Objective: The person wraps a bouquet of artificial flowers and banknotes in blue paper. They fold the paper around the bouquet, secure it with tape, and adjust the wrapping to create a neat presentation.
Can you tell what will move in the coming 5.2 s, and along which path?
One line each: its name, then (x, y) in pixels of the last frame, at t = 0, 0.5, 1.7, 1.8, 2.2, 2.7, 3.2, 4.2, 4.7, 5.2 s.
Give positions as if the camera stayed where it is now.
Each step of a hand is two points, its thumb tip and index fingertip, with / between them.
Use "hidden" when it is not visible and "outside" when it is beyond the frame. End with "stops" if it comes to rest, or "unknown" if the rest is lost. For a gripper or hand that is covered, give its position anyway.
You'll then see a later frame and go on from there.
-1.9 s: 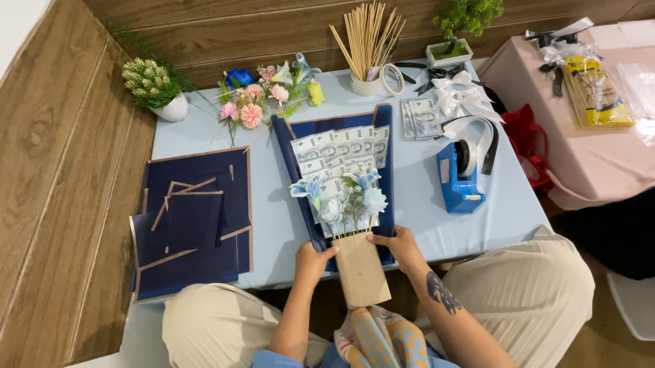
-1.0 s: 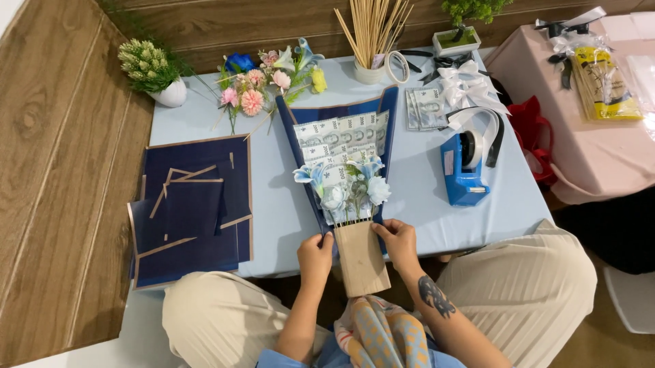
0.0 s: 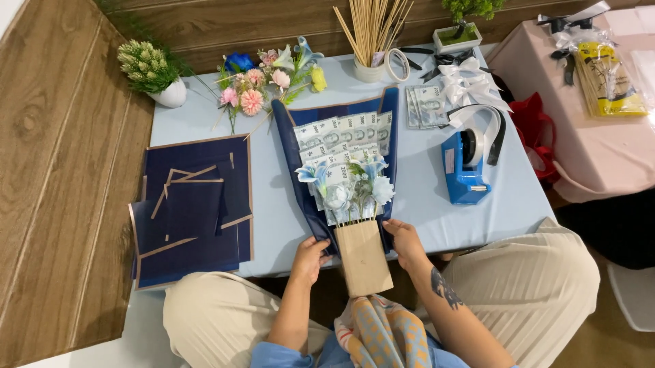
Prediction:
bouquet of banknotes and blue flowers on cardboard base: (352, 190) (350, 187) (347, 178) (347, 178) (347, 178) (346, 179) (345, 178) (345, 177) (345, 184) (338, 186)
navy blue wrapping paper sheet: (345, 170) (344, 166) (341, 161) (341, 161) (341, 160) (339, 161) (340, 160) (334, 160) (340, 163) (340, 166)
left hand: (329, 242)/(328, 237) (341, 237)/(329, 237) (329, 227)/(327, 231) (324, 227)/(326, 233) (333, 224)/(321, 226) (335, 226)/(327, 223) (331, 226)/(314, 227) (344, 234)/(329, 233) (327, 237)/(328, 237) (366, 251)/(312, 231)
right hand: (383, 222)/(383, 221) (371, 226)/(378, 227) (377, 214)/(378, 219) (379, 214)/(380, 218) (379, 212)/(378, 214) (378, 219)/(377, 215) (375, 220)/(377, 221) (347, 232)/(381, 217) (355, 234)/(375, 227) (362, 231)/(359, 230)

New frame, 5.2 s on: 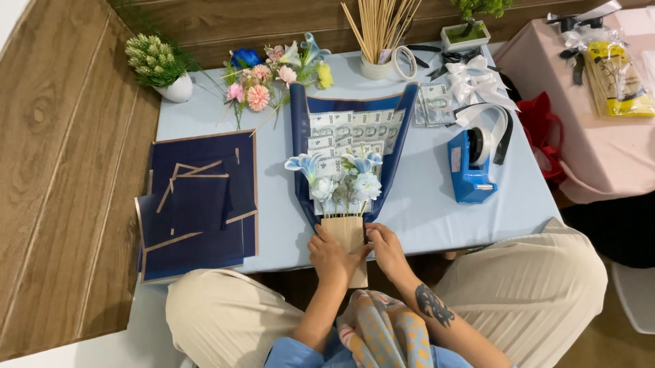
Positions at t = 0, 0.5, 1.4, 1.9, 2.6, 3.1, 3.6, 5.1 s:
left hand: (372, 248)/(318, 227) (363, 248)/(317, 228) (359, 251)/(311, 226) (357, 242)/(313, 225) (321, 216)/(317, 216) (326, 222)/(325, 222) (329, 230)/(327, 221) (353, 243)/(311, 216)
right hand: (369, 228)/(365, 227) (372, 229)/(376, 226) (359, 231)/(364, 221) (353, 232)/(361, 227) (359, 226)/(378, 219) (359, 226)/(377, 219) (358, 226)/(377, 220) (370, 231)/(367, 226)

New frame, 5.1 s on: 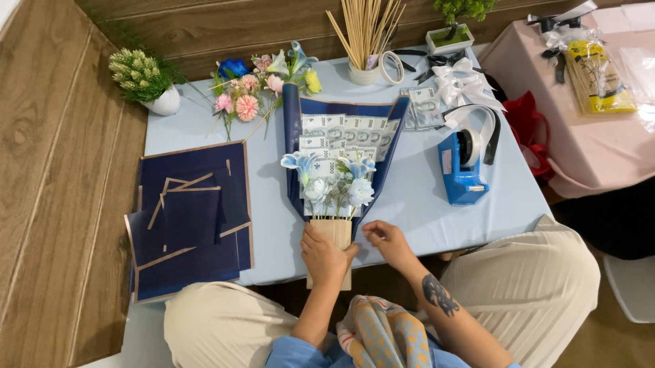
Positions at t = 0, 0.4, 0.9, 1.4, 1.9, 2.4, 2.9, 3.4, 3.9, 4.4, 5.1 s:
bouquet of banknotes and blue flowers on cardboard base: (337, 187) (341, 185) (340, 179) (341, 180) (341, 179) (340, 179) (333, 174) (339, 177) (337, 176) (338, 180) (350, 177)
navy blue wrapping paper sheet: (339, 166) (345, 160) (348, 158) (348, 160) (348, 160) (348, 160) (343, 153) (346, 157) (343, 156) (344, 160) (351, 167)
left hand: (351, 249)/(307, 223) (353, 251)/(309, 224) (348, 243)/(307, 215) (347, 243)/(308, 216) (347, 243)/(307, 216) (346, 243)/(307, 216) (347, 239)/(304, 213) (352, 239)/(309, 214) (353, 239)/(308, 216) (355, 235)/(307, 218) (331, 221)/(314, 221)
right hand: (367, 235)/(364, 231) (488, 174)/(491, 174) (482, 172)/(483, 173) (490, 192)/(489, 194) (484, 195)/(483, 204) (480, 193)/(478, 202) (444, 205)/(445, 208) (358, 225)/(364, 230) (362, 224)/(378, 220) (364, 223)/(378, 223) (393, 220)/(414, 218)

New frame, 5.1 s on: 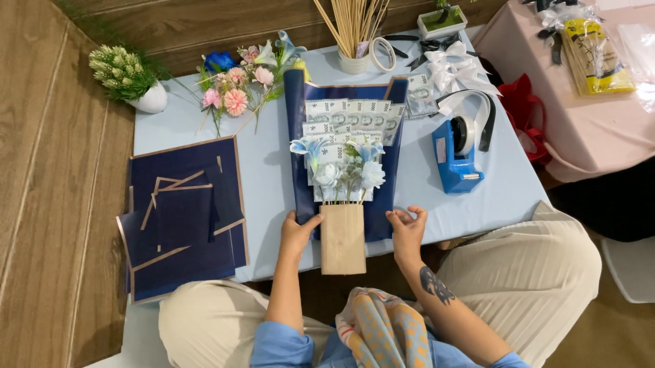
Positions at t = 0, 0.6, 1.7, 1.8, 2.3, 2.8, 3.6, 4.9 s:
bouquet of banknotes and blue flowers on cardboard base: (343, 170) (346, 172) (352, 184) (349, 185) (341, 182) (347, 176) stops
left hand: (325, 216)/(308, 215) (330, 219)/(324, 225) (330, 244)/(316, 235) (321, 235)/(312, 231) (334, 231)/(321, 228) (347, 232)/(335, 227) (332, 222)/(318, 224) (331, 230)/(325, 231)
right hand: (388, 212)/(409, 210) (375, 218)/(394, 208) (412, 219)/(433, 204) (408, 218)/(428, 203) (367, 234)/(404, 207) (371, 228)/(401, 202) (387, 208)/(416, 189) (376, 214)/(405, 191)

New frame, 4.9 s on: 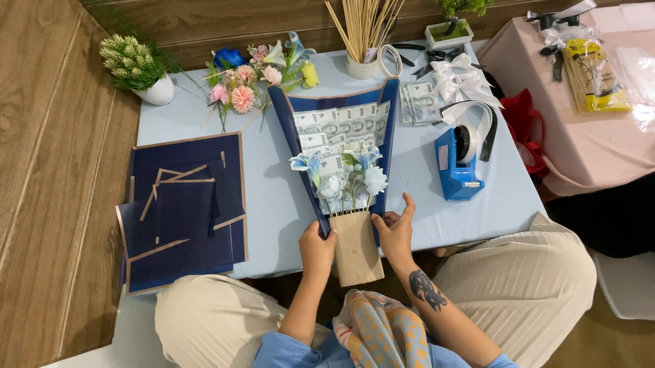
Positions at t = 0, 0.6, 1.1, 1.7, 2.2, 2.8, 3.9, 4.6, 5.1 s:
bouquet of banknotes and blue flowers on cardboard base: (346, 179) (338, 178) stops
left hand: (331, 231)/(325, 231) (347, 227)/(313, 222) (354, 239)/(307, 218) (353, 230)/(306, 218) (349, 238)/(305, 217) stops
right hand: (376, 218)/(407, 196) (364, 223)/(389, 197) (360, 223)/(382, 201) (361, 220)/(380, 206) (356, 222)/(375, 207) (355, 223)/(378, 214) (360, 217)/(377, 208) (359, 216)/(385, 206) (358, 226)/(385, 214)

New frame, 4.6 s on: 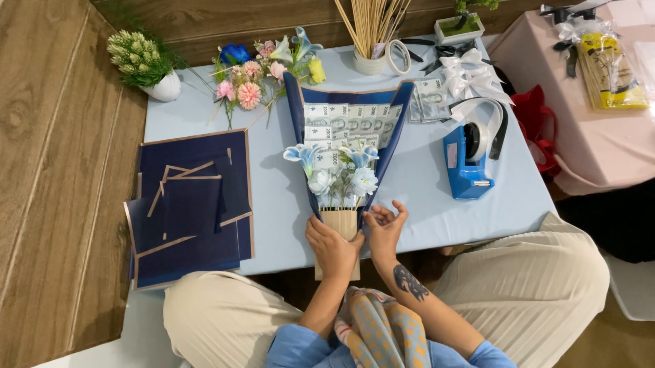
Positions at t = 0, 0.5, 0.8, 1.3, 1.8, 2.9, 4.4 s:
right hand: (366, 214)/(393, 203) (366, 224)/(393, 212) (367, 223)/(387, 208) (371, 223)/(378, 207) (361, 230)/(362, 229) (350, 217)/(358, 218) (356, 220)/(358, 219)

